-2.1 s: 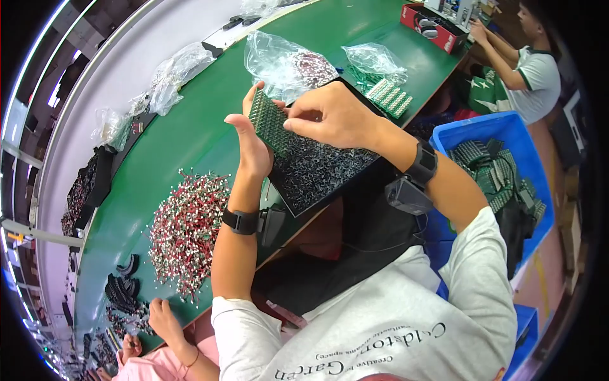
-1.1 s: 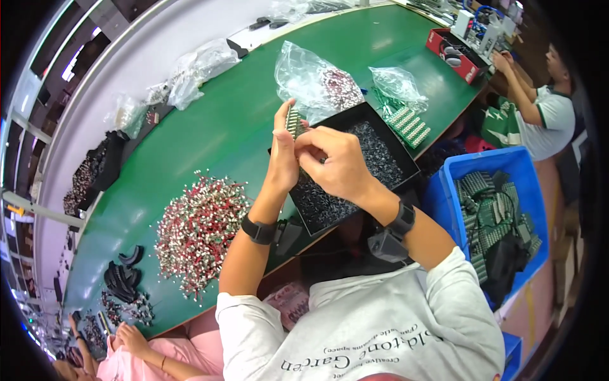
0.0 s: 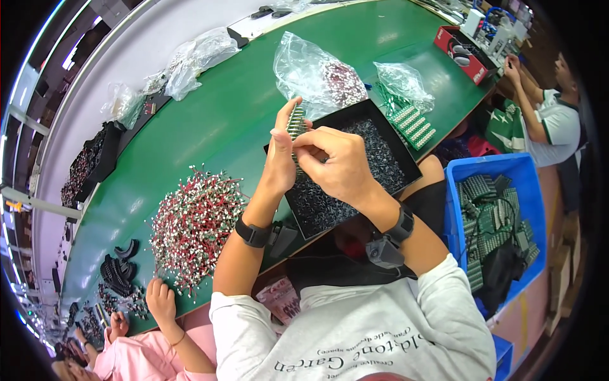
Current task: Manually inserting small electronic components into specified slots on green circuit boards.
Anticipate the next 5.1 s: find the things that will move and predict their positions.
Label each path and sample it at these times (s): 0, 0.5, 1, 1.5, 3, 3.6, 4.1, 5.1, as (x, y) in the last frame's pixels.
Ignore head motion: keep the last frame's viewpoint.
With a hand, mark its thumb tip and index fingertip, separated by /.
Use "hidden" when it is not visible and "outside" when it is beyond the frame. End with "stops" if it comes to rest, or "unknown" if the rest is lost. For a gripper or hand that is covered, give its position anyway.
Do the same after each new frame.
green circuit board panel: (296, 127) (296, 141) (298, 132) (298, 144) (302, 156) (300, 162) (299, 157) (299, 162)
left hand: (271, 132)/(299, 99) (258, 132)/(303, 104) (259, 135)/(306, 105) (247, 138)/(303, 111) (271, 161)/(304, 129) (255, 159)/(297, 129) stops
right hand: (301, 150)/(297, 144) (310, 150)/(307, 140) (301, 151)/(297, 144) (334, 163)/(335, 157) (311, 171)/(309, 160) (326, 171)/(326, 163) (311, 168)/(313, 164) (327, 167)/(326, 160)

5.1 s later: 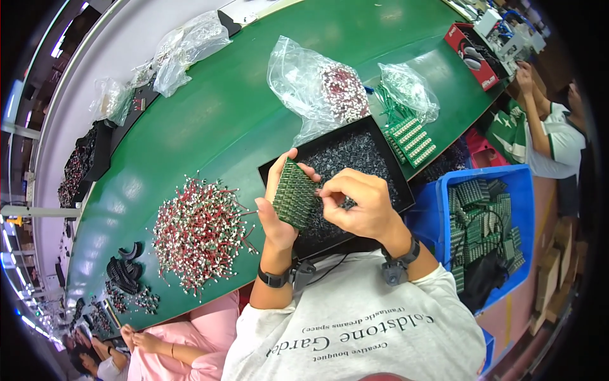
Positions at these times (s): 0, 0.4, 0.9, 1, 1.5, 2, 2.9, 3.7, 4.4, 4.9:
left hand: (254, 201)/(296, 149) (255, 201)/(297, 150) (261, 207)/(298, 150) (253, 205)/(296, 149) (259, 203)/(298, 151) (252, 199)/(295, 150) (235, 190)/(289, 148) (233, 193)/(287, 149) (252, 200)/(298, 152) (247, 198)/(294, 150)
right hand: (322, 194)/(321, 190) (304, 188)/(300, 181) (315, 189)/(313, 184) (324, 191)/(323, 186) (309, 184)/(307, 178) (326, 187)/(327, 183) (331, 189)/(330, 184) (322, 191)/(322, 184) (314, 190)/(314, 185) (323, 189)/(322, 185)

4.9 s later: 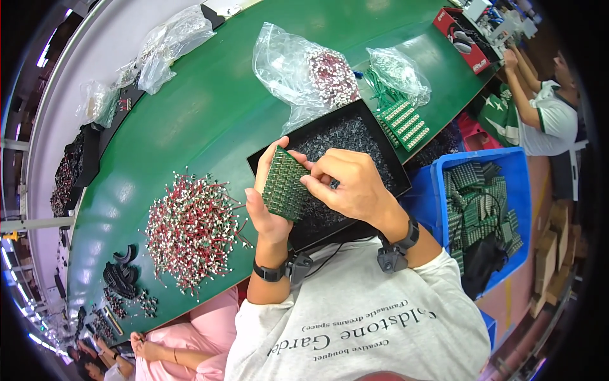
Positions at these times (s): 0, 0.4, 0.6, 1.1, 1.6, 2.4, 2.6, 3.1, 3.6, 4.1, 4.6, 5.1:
right hand: (315, 178)/(314, 174) (299, 182)/(297, 176) (304, 183)/(302, 177) (299, 188)/(298, 180) (311, 188)/(311, 183) (297, 191)/(294, 185) (297, 191)/(294, 186) (302, 195)/(301, 189) (308, 194)/(307, 189) (295, 200)/(290, 197) (306, 198)/(306, 193) (307, 201)/(303, 198)

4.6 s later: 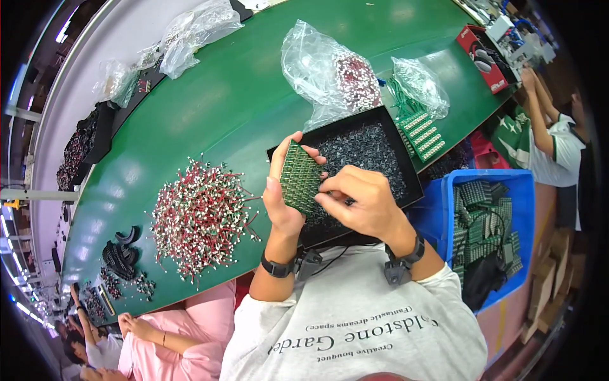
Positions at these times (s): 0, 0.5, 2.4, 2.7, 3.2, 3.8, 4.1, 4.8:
left hand: (263, 176)/(298, 134) (254, 178)/(296, 134) stops
right hand: (324, 196)/(325, 190) (324, 198)/(322, 195) (315, 209)/(312, 203) (310, 209)/(308, 206) (318, 203)/(317, 198) (332, 200)/(334, 198) (315, 199)/(312, 194) (325, 195)/(325, 190)

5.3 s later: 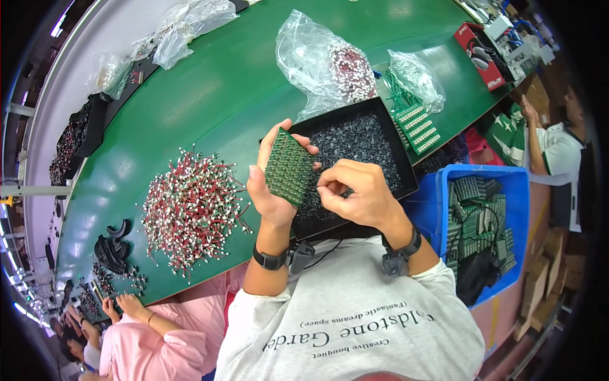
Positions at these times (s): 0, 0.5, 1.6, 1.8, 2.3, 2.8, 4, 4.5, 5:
left hand: (242, 164)/(287, 122) (243, 167)/(288, 122) (243, 169)/(287, 123) (238, 167)/(286, 122) (241, 171)/(286, 123) (243, 170)/(288, 123) (236, 172)/(288, 124) (283, 179)/(291, 123) (217, 157)/(290, 118)
right hand: (323, 187)/(325, 183) (309, 183)/(303, 176) (309, 177)/(308, 173) (328, 179)/(327, 174) (318, 174)/(317, 169) (311, 169)/(308, 163) (316, 166)/(314, 160) (336, 168)/(344, 167) (335, 175)/(334, 167)

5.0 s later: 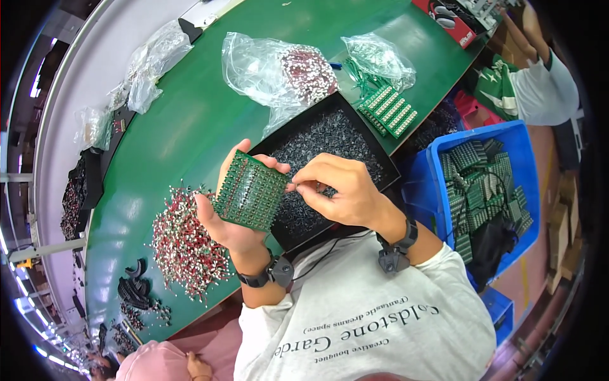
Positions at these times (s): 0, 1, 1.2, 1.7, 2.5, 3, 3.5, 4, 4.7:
left hand: (187, 197)/(248, 141) (201, 209)/(245, 149) (209, 211)/(246, 150) (208, 211)/(244, 142) (207, 219)/(242, 147) (207, 218)/(239, 151) (210, 221)/(243, 151) (207, 221)/(236, 149) (212, 219)/(236, 150)
right hand: (305, 184)/(301, 178) (298, 191)/(298, 187) (293, 192)/(290, 188) (293, 191)/(290, 187) (293, 199)/(287, 194) (298, 200)/(298, 195) (289, 197)/(286, 193) (288, 204)/(282, 202) (286, 208)/(282, 206)

